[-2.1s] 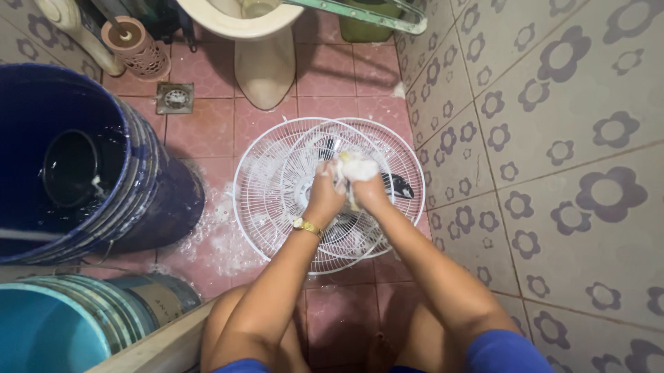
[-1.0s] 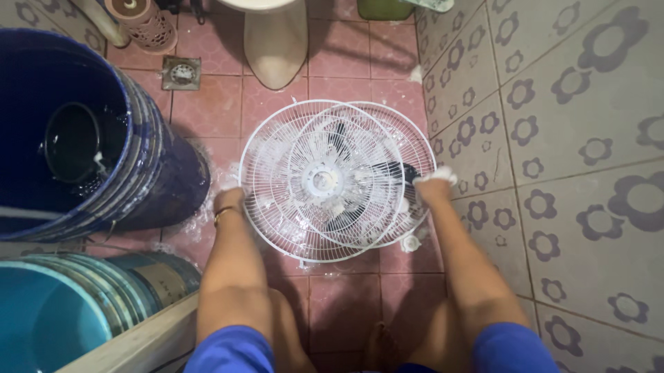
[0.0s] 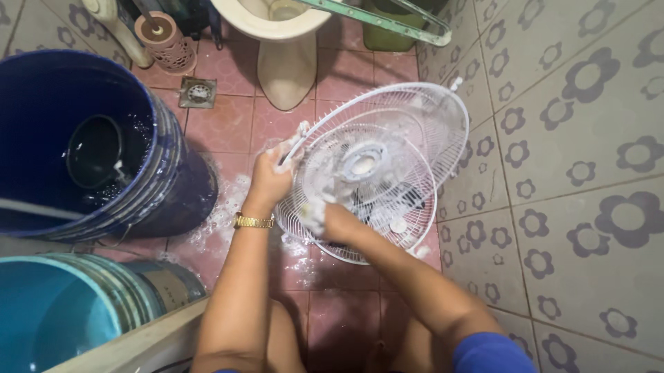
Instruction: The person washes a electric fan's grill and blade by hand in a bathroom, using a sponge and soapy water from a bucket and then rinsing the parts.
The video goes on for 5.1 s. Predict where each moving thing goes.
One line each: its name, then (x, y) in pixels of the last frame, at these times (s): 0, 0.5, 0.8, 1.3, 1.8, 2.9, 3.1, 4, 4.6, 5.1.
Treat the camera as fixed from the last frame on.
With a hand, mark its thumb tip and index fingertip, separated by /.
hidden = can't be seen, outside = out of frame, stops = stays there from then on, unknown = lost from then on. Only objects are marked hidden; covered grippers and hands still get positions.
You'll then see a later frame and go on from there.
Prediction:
white fan grill with center badge: (364, 163) (369, 119) (364, 126) (379, 148) (375, 169) (381, 177) (374, 168) (385, 120) (375, 116) (344, 117)
soapy yellow sponge: (313, 213) (366, 162) (387, 161) (428, 146) (391, 145) (418, 140) (391, 146) (383, 163) (393, 159) (316, 197)
left hand: (299, 154)/(300, 139) (275, 139)/(277, 128) (274, 139)/(277, 129) (292, 149)/(295, 139) (303, 156)/(307, 146) (316, 161)/(318, 146) (315, 157)/(316, 145) (289, 143)/(292, 135) (287, 141)/(287, 134) (285, 134)/(268, 113)
right hand: (313, 216)/(316, 208) (357, 166)/(356, 161) (374, 163)/(375, 162) (412, 142)/(424, 143) (399, 147)/(407, 134) (399, 140)/(401, 133) (381, 154)/(383, 144) (366, 164)/(365, 154) (377, 156)/(378, 152) (311, 213)/(303, 188)

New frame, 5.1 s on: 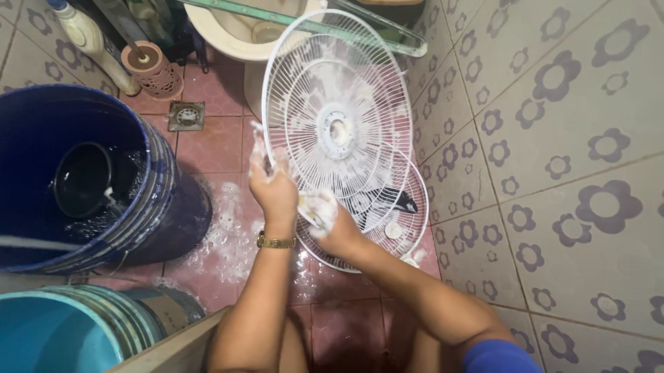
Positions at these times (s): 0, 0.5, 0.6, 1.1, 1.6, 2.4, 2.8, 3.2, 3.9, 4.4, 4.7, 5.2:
white fan grill with center badge: (336, 131) (327, 151) (330, 148) (341, 147) (354, 156) (365, 173) (357, 126) (333, 102) (360, 107) (349, 149) (351, 138) (356, 153)
soapy yellow sponge: (316, 209) (444, 140) (449, 145) (444, 142) (393, 134) (450, 121) (322, 208) (375, 171) (432, 169) (435, 160) (387, 137) (435, 143)
left hand: (283, 151)/(265, 134) (223, 155)/(251, 160) (221, 157)/(243, 155) (227, 138)/(235, 146) (265, 148)/(271, 151) (287, 148)/(290, 154) (248, 136)/(253, 137) (221, 137)/(225, 131) (235, 144)/(241, 136) (242, 144)/(257, 151) (265, 149)/(276, 153) (284, 151)/(285, 155)
right hand: (312, 225)/(303, 201) (438, 142)/(438, 134) (443, 143)/(440, 134) (429, 141)/(438, 137) (391, 145)/(395, 129) (436, 125)/(440, 108) (316, 214)/(310, 214) (360, 172)/(365, 155) (439, 148)/(422, 137) (434, 150)/(425, 154) (380, 143)/(384, 124) (425, 138)/(426, 142)

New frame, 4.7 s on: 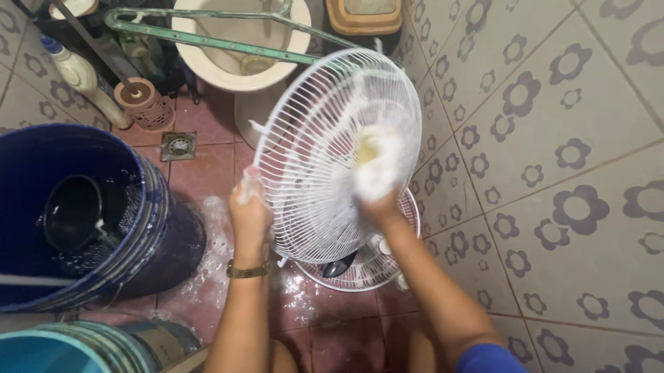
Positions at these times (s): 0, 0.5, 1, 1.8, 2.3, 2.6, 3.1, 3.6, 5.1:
white fan grill with center badge: (340, 161) (350, 175) (300, 179) (256, 164) (246, 158) (245, 151) (295, 181) (335, 206) (328, 222)
white rear fan grill: (353, 226) (353, 226) (353, 226) (334, 217) (359, 192) (369, 172) (370, 166) (355, 190) (330, 216)
black three-blade fan propeller: (354, 224) (354, 224) (354, 224) (336, 219) (346, 185) (363, 157) (371, 149) (351, 175) (327, 215)
soapy yellow sponge: (375, 159) (422, 160) (402, 239) (404, 270) (438, 220) (485, 234) (496, 243) (451, 246) (380, 247)
small round white blade cap: (386, 247) (386, 247) (379, 247) (372, 247) (401, 211) (426, 211) (433, 214) (406, 223) hidden
left hand: (256, 175)/(267, 179) (275, 177)/(276, 181) (258, 177)/(244, 190) (200, 174)/(188, 203) (209, 175)/(194, 199) (209, 169)/(195, 193) (312, 201)/(300, 200) (364, 256)/(359, 246) (367, 247)/(365, 242)
right hand: (369, 165)/(371, 146) (412, 156)/(413, 160) (398, 219)/(402, 221) (400, 266)/(402, 268) (443, 201)/(439, 201) (481, 212)/(475, 210) (493, 221)/(487, 222) (450, 228)/(447, 226) (387, 233)/(384, 234)

